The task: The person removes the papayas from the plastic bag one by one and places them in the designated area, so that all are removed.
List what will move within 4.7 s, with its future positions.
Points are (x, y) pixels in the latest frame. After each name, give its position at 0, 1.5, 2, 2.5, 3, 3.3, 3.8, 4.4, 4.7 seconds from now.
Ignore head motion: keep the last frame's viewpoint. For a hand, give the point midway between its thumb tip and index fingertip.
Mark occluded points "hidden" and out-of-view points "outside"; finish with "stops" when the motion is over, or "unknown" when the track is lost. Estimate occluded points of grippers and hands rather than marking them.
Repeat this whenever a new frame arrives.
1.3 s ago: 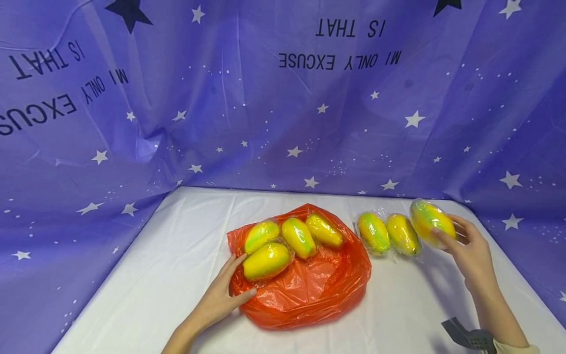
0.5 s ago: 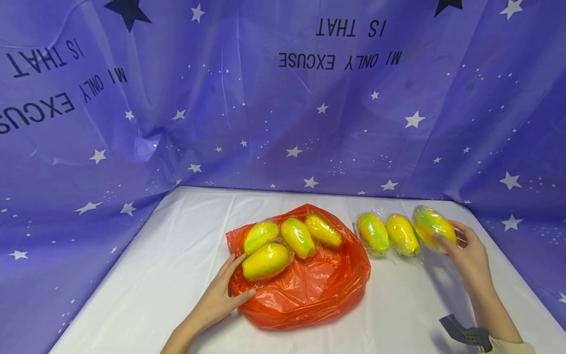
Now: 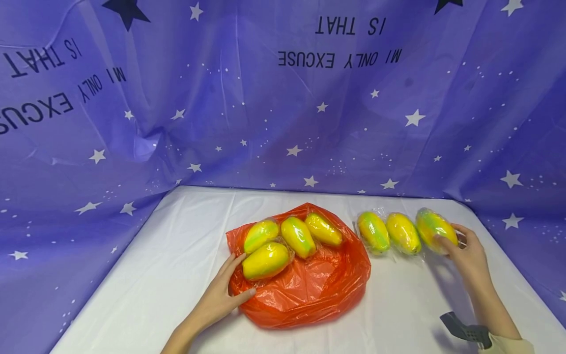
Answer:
right hand: (448, 232) (446, 238) (447, 236) (445, 233) (427, 229) (407, 230) (390, 226) (353, 227) (331, 232)

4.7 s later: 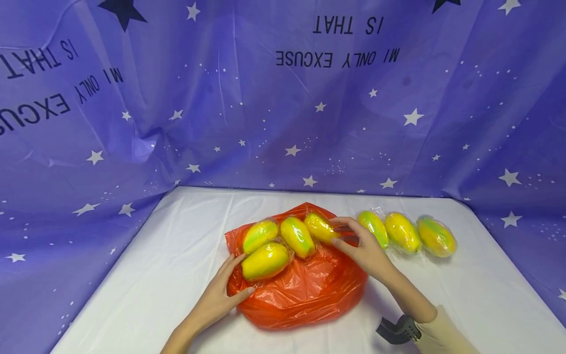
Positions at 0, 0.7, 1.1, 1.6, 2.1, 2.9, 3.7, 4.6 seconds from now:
plastic-wrapped yellow-green papaya: (265, 262) (265, 262) (265, 262) (262, 265) (262, 266) (269, 266) (288, 260) (311, 255)
right hand: (330, 232) (284, 250) (271, 256) (265, 263) (265, 263) (273, 264) (290, 258) (312, 253)

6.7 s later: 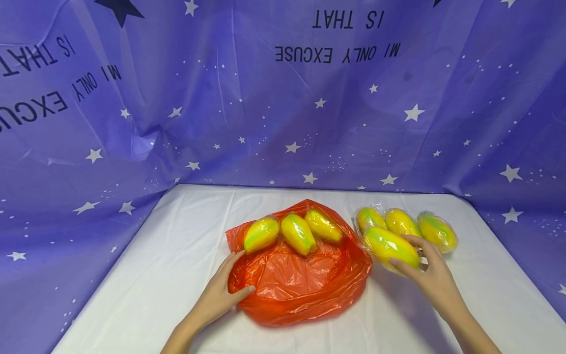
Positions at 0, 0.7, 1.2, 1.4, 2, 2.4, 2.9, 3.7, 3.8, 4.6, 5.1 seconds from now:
plastic-wrapped yellow-green papaya: (392, 250) (390, 265) stops
right hand: (397, 248) (394, 260) (395, 264) (395, 265) (394, 265) (394, 265) (390, 255) (347, 234) (342, 232) (309, 228) (299, 229)

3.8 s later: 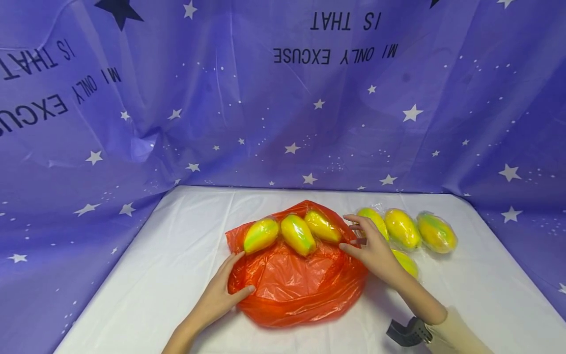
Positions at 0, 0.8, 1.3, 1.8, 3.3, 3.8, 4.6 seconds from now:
plastic-wrapped yellow-green papaya: (297, 235) (297, 235) (297, 235) (297, 234) (297, 238) (303, 244) (313, 261)
right hand: (341, 233) (309, 229) (298, 229) (293, 234) (297, 238) (302, 242) (313, 256)

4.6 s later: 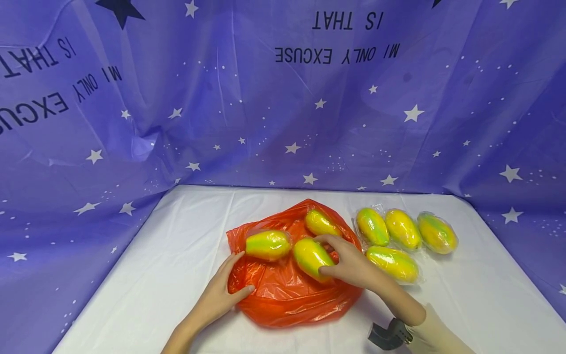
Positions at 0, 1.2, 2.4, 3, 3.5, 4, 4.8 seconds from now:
plastic-wrapped yellow-green papaya: (314, 261) (319, 265) (316, 268) (319, 266) (326, 260) (341, 255) (375, 251)
right hand: (314, 256) (320, 261) (300, 261) (302, 255) (310, 248) (324, 241) (362, 236)

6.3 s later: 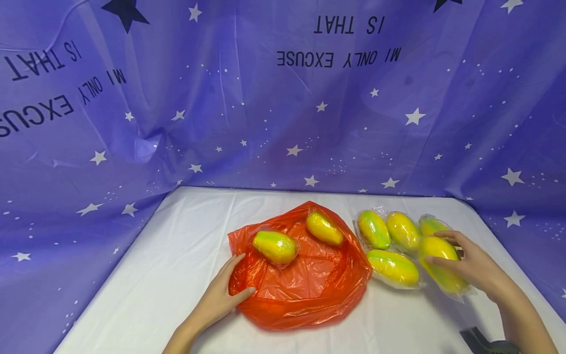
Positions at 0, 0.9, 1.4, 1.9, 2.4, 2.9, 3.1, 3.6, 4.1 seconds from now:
plastic-wrapped yellow-green papaya: (442, 265) (438, 273) (438, 275) stops
right hand: (433, 247) (431, 254) (430, 256) (432, 256) (431, 245) (412, 233) (394, 231) (354, 237) (325, 242)

